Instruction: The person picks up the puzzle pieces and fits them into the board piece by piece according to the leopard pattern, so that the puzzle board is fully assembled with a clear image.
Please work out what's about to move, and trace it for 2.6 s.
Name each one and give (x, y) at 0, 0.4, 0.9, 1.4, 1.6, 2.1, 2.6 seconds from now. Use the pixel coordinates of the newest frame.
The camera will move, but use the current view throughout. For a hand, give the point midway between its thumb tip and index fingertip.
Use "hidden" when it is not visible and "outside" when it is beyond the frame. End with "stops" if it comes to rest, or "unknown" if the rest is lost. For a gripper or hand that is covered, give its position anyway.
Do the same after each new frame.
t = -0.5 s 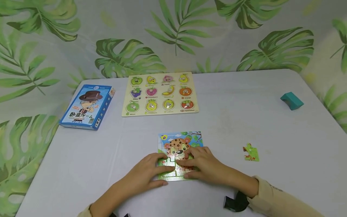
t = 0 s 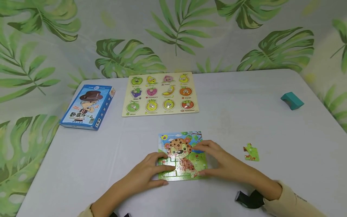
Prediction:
green jigsaw piece with orange leopard markings: (251, 153) (251, 153) (251, 153) (252, 153) (252, 153) (233, 156) (202, 165)
right hand: (198, 160) (239, 147) (249, 149) (252, 151) (251, 152) (232, 155) (202, 164)

